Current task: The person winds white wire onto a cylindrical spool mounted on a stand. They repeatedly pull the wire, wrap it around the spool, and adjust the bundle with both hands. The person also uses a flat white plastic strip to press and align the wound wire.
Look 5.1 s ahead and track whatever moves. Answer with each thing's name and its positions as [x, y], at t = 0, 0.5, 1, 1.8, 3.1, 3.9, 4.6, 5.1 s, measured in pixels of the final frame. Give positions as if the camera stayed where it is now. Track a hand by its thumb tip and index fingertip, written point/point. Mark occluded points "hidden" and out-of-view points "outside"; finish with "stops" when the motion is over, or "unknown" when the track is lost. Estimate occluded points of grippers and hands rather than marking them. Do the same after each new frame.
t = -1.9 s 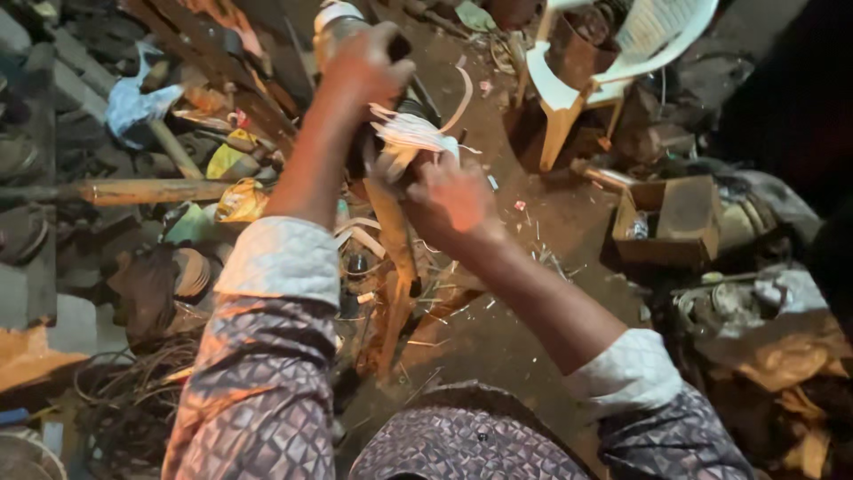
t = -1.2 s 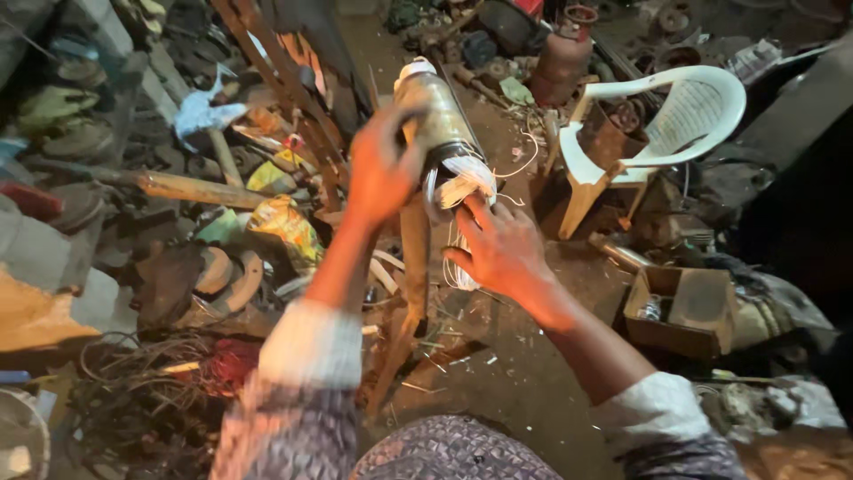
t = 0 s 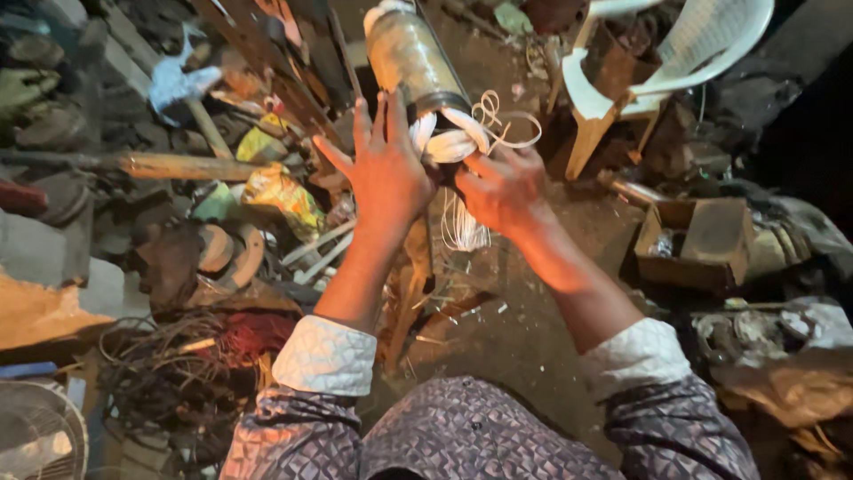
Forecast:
metal cylindrical spool with white windings: [412, 67] [410, 70] [406, 70] [438, 85] [408, 78] [355, 102] [346, 25] [332, 23]
dark metal swivel cradle: [357, 64] [357, 64] [357, 64] [356, 78] [352, 79] [402, 110] [416, 73] [416, 73]
loose hank of white wire: [465, 221] [408, 179] [328, 119] stops
left hand: [420, 154]/[388, 90] [411, 153]/[381, 92] [384, 157]/[325, 88] [353, 34]/[359, 12] [392, 164]/[348, 101] [410, 218]/[372, 135] [344, 41]/outside [352, 90]/[339, 35]
right hand: [467, 183]/[471, 184] [454, 219]/[456, 212] [464, 256]/[459, 209] [332, 202]/[374, 143] [549, 302]/[543, 281] [476, 93]/[484, 52] [365, 221]/[367, 156] [411, 264]/[400, 223]

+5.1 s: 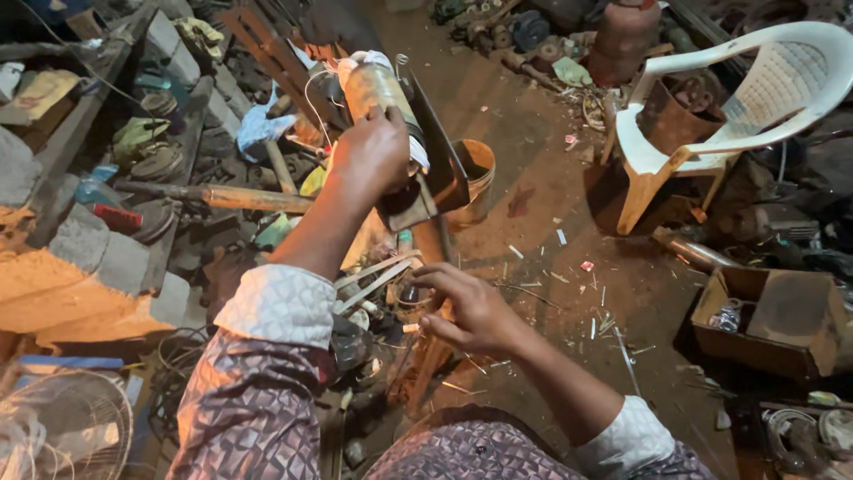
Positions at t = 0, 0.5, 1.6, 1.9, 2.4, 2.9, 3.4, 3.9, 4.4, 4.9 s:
metal cylindrical spool with white windings: [377, 101] [389, 124] [396, 140] stops
left hand: [390, 156]/[383, 110] [412, 181]/[410, 175] [416, 239]/[409, 244] [411, 244]/[406, 243] [412, 247]/[408, 246] [423, 256]/[418, 240] [449, 221]/[436, 223] [448, 226]/[440, 215] [442, 229]/[437, 223] [439, 226]/[438, 222]
right hand: [422, 319]/[417, 279] [438, 261]/[428, 233] [460, 220]/[450, 214] [463, 225]/[452, 216] [469, 231]/[458, 225] [461, 242]/[441, 204] [475, 268]/[468, 233] [471, 283]/[466, 257] [476, 260]/[468, 235] [450, 229]/[444, 214]

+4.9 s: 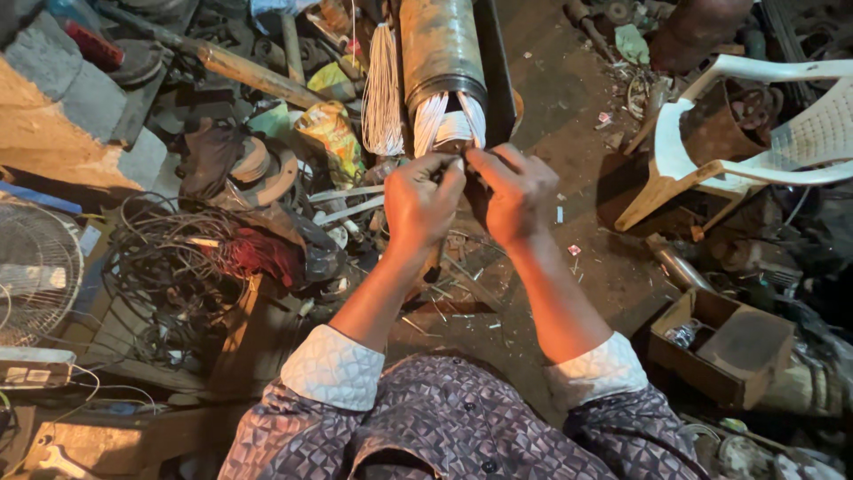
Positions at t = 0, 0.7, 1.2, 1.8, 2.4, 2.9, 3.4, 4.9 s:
metal cylindrical spool with white windings: [441, 48] [438, 42] [436, 43] [434, 45] [418, 43] [418, 43] [418, 43] [465, 109]
left hand: [458, 165]/[457, 160] [460, 166]/[462, 157] [470, 175]/[466, 165] [464, 182]/[466, 168] [373, 296]/[370, 290] outside [155, 387]/[147, 387] [453, 159]/[449, 160]
right hand: [469, 172]/[469, 153] [473, 172]/[473, 159] [466, 157]/[465, 148] [474, 155]/[476, 153] [478, 209]/[478, 193] [438, 255]/[438, 244] [428, 269]/[432, 254] [487, 169]/[488, 162]

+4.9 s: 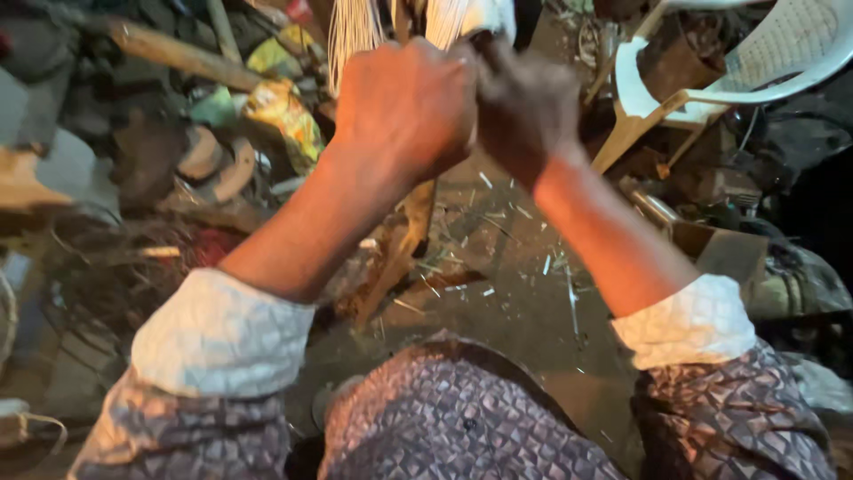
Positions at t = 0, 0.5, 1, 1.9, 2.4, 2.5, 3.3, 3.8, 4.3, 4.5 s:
metal cylindrical spool with white windings: [469, 13] [517, 46] hidden hidden hidden hidden outside stops
long white plastic strip: hidden hidden hidden outside outside outside [596, 361] [588, 317] [560, 304] [523, 276]
right hand: [489, 99]/[489, 91] [458, 133]/[480, 78] [504, 188]/[515, 151] [310, 315]/[297, 284] [312, 472]/[275, 434] [333, 405]/[323, 393] [554, 291]/[538, 233] [566, 295]/[533, 264] [526, 262]/[489, 176] [472, 157]/[462, 60]

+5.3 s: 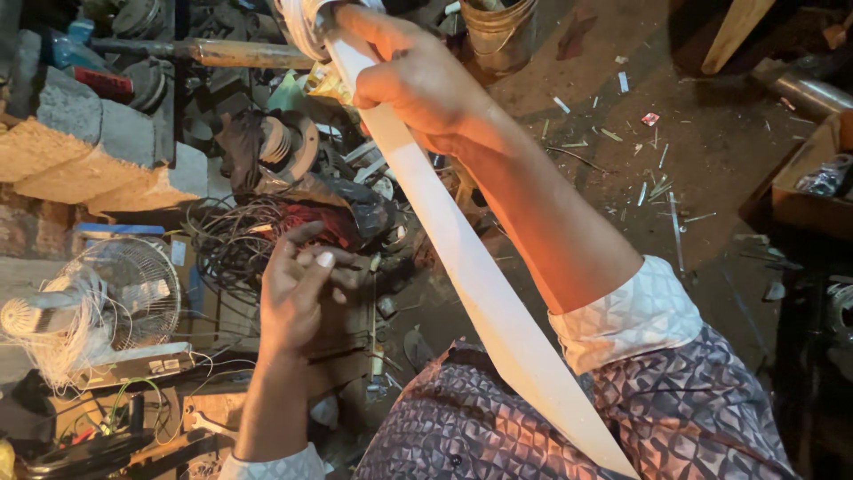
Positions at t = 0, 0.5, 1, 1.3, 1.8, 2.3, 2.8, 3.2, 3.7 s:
long white plastic strip: [473, 267] [474, 291] [448, 267] [439, 280] hidden hidden hidden hidden [537, 167]
shorter white plastic strip: hidden hidden hidden hidden hidden outside outside [286, 296] [406, 273]
left hand: [328, 253]/[318, 224] [401, 115]/[431, 148] [388, 177]/[424, 186] [346, 291]/[364, 289] [334, 374]/[341, 375] outside outside [329, 358]/[330, 356] [314, 217]/[329, 217]
right hand: [357, 95]/[315, 18] [341, 47]/[323, 22] [339, 39]/[321, 5] [371, 106]/[346, 45] [395, 156]/[384, 139] [452, 178]/[443, 177] [383, 277]/[382, 276] [249, 319]/[252, 295] [378, 276]/[362, 225]

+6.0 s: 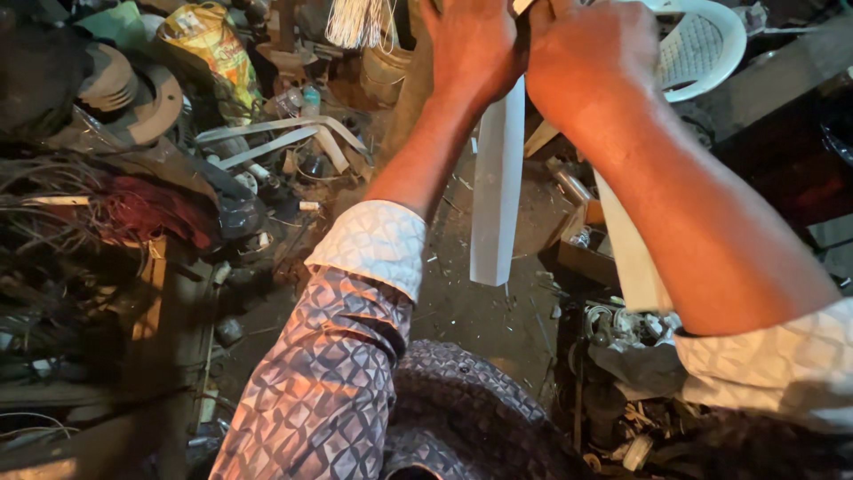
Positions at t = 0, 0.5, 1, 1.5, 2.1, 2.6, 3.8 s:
loose hank of white wire: [360, 21] [360, 21] [360, 21] [360, 21] [360, 21] [360, 21] outside
shorter white plastic strip: [624, 233] [607, 207] [562, 183] [546, 152] [544, 118] [548, 62] [666, 60]
left hand: [521, 14]/outside [542, 14]/outside [555, 167]/[539, 144] [545, 92]/[565, 108] [539, 40]/[551, 45] [450, 28]/[449, 43] outside
right hand: [556, 74]/[548, 23] [554, 89]/[549, 27] [521, 72]/[525, 34] [551, 98]/[553, 26] [595, 162]/[606, 131] [581, 82]/[583, 30] [471, 12]/outside

